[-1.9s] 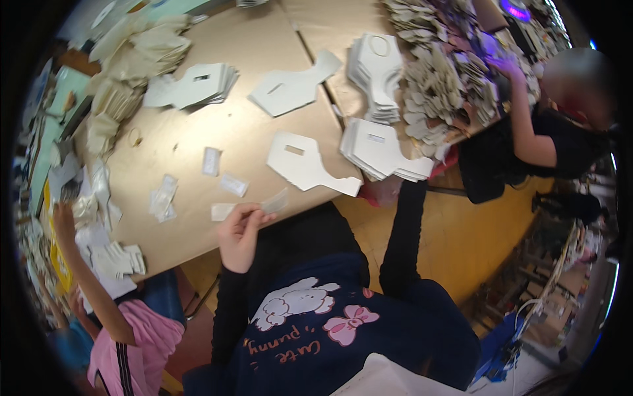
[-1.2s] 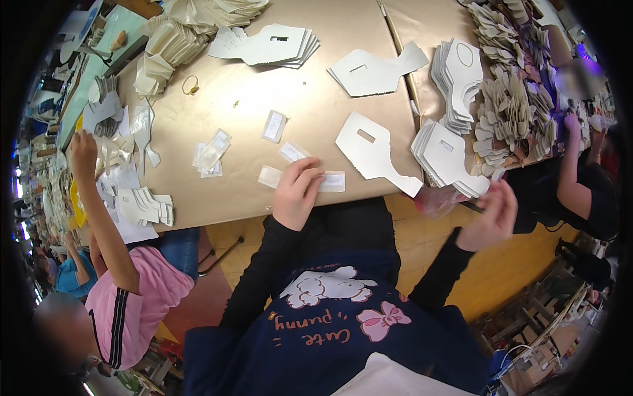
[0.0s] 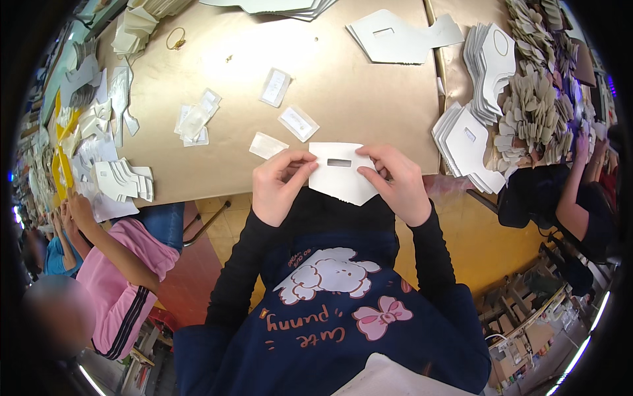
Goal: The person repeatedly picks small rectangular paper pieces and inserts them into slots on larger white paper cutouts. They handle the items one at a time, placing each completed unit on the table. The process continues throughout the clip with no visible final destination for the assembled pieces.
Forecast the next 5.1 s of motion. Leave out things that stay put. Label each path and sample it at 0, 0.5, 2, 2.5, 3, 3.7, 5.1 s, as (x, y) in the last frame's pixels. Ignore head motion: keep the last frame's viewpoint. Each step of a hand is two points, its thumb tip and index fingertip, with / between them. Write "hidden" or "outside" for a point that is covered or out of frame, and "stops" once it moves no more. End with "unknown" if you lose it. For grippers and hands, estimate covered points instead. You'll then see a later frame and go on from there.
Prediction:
white slotted paper cutout: (346, 175) (345, 169) (344, 169) (344, 168) (343, 168) (342, 171) (477, 157)
small rectangular paper label: (338, 156) (339, 156) (339, 156) (339, 156) (339, 156) (338, 156) (476, 144)
left hand: (313, 168)/(310, 159) (314, 163)/(310, 153) (316, 161)/(315, 156) (317, 161)/(316, 153) (318, 162)/(320, 150) (327, 160)/(322, 135) (263, 142)/(259, 128)
right hand: (362, 169)/(361, 153) (362, 165)/(361, 151) (362, 164)/(360, 151) (362, 164)/(360, 150) (361, 163)/(355, 150) (348, 162)/(344, 138) (482, 155)/(485, 150)

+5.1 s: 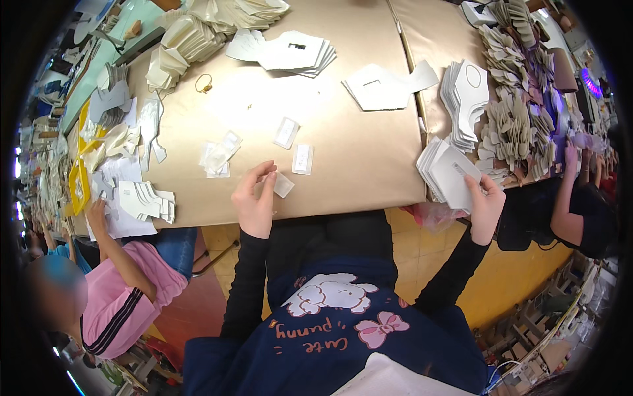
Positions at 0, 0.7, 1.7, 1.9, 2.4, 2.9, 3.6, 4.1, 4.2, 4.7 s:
white slotted paper cutout: (385, 89) (374, 89) (436, 179) (418, 177) (396, 181) (386, 183) (342, 194) stops
small rectangular paper label: (303, 158) (311, 157) (332, 182) stops
left hand: (275, 174)/(273, 162) (308, 171)/(307, 150) (321, 171)/(325, 167) (316, 176)/(320, 170) (320, 177)/(321, 166) (315, 173)/(313, 172) (318, 185)/(306, 165) (316, 182)/(314, 177) stops
right hand: (465, 177)/(468, 173) (381, 91)/(394, 76) (433, 186)/(433, 169) (425, 182)/(426, 169) (413, 182)/(412, 170) (403, 182)/(402, 172) (358, 190)/(359, 171) (354, 188)/(353, 179) stops

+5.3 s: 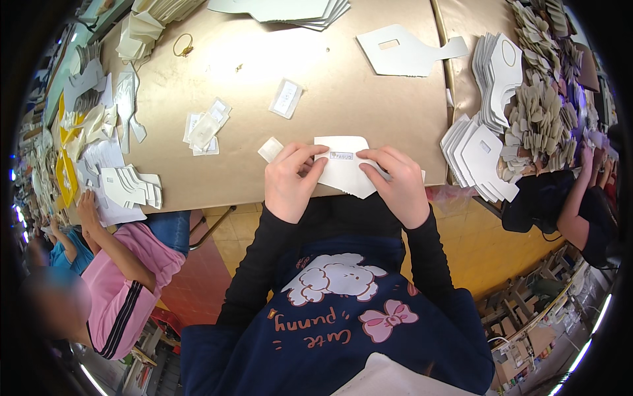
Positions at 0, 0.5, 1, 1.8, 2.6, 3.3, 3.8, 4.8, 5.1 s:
white slotted paper cutout: (347, 168) (347, 169) (347, 169) (345, 170) (351, 172) (353, 187) (363, 160) (417, 158) (478, 154)
small rectangular paper label: (341, 155) (341, 155) (341, 155) (341, 156) (340, 164) (349, 175) (359, 147) (416, 147) (478, 144)
small rectangular paper label: (286, 98) (286, 98) (286, 98) (286, 98) (286, 98) (286, 98) (286, 98) (287, 94) (318, 117)
left hand: (321, 160)/(324, 149) (322, 160)/(324, 149) (322, 159)/(324, 149) (329, 163)/(321, 145) (327, 174)/(324, 164) (335, 167)/(342, 166) (334, 160)/(317, 125) (290, 97)/(281, 84) (326, 116)/(327, 103)
right hand: (365, 167)/(363, 156) (365, 167)/(362, 154) (365, 167)/(360, 153) (356, 163)/(361, 148) (357, 171)/(360, 146) (364, 174)/(361, 173) (372, 156)/(380, 125) (444, 157)/(449, 146) (493, 141)/(501, 127)

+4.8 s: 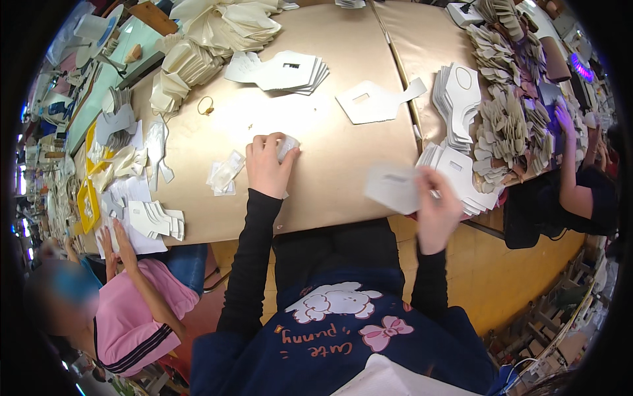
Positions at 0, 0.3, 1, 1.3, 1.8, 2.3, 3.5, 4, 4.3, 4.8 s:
white slotted paper cutout: (398, 188) (450, 173) (458, 179) stops
white slotted paper cutout: (374, 103) (374, 103) (374, 103) (374, 103) (374, 103) (374, 103) (388, 142) (357, 195) (357, 197) (355, 200)
small rectangular paper label: (395, 178) (447, 165) stops
small rectangular paper label: (288, 148) (313, 164) (329, 172) (337, 189) (341, 189) (347, 183) stops
left hand: (291, 150)/(283, 140) (319, 163)/(319, 153) (310, 167)/(309, 163) (327, 183)/(326, 179) (331, 183)/(328, 185) (341, 207)/(344, 184) (332, 179)/(327, 174) (332, 194)/(321, 184) (333, 197)/(332, 190) (333, 199)/(329, 193)
right hand: (417, 181)/(421, 171) (457, 157)/(462, 144) (333, 174)/(335, 159) (343, 184)/(340, 177) (349, 187)/(350, 191) (356, 206)/(351, 183) (406, 154)/(410, 150) (370, 189)/(370, 175) (368, 192)/(369, 179) (367, 196)/(369, 184)

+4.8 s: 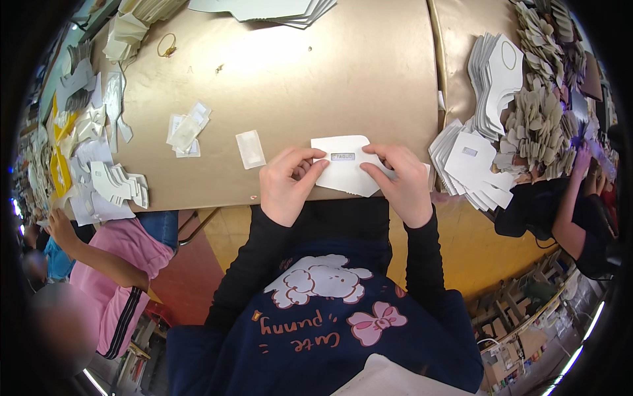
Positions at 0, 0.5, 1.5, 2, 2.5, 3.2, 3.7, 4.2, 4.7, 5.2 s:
left hand: (322, 164)/(317, 155) (321, 162)/(318, 155) (322, 161)/(318, 154) (322, 159)/(319, 154) (323, 160)/(320, 151) (324, 161)/(322, 146) (334, 162)/(333, 144) (334, 165)/(331, 140) (332, 163)/(315, 132) (329, 171)/(326, 146)
right hand: (365, 167)/(369, 152) (364, 165)/(368, 148) (365, 163)/(368, 147) (365, 162)/(369, 146) (365, 161)/(367, 144) (361, 162)/(359, 142) (355, 160)/(353, 138) (354, 158)/(350, 135) (346, 162)/(336, 144) (370, 165)/(372, 139)

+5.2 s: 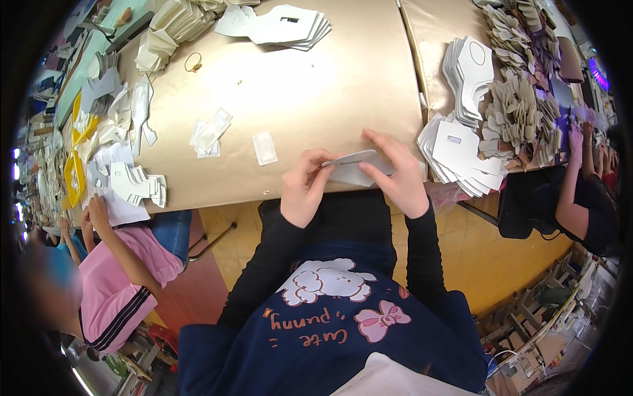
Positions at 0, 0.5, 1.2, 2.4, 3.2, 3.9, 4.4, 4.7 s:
white slotted paper cutout: (355, 167) (402, 160) (454, 147) stops
white slotted paper cutout: (278, 25) (278, 25) (278, 25) (278, 25) (278, 25) (281, 38) (278, 52) (281, 55)
small rectangular paper label: (348, 160) (391, 148) (450, 133) stops
small rectangular paper label: (264, 148) (264, 148) (268, 151) (324, 163) (319, 158) stops
left hand: (332, 168)/(328, 146) (318, 159)/(314, 143) (274, 154)/(257, 142) (303, 165)/(295, 146) (280, 113)/(266, 100) (300, 64)/(289, 36) (299, 80)/(289, 55) (289, 81)/(289, 68)
right hand: (367, 160)/(366, 137) (421, 158)/(423, 150) (344, 167)/(335, 149) (342, 159)/(340, 161) (352, 135)/(353, 130) stops

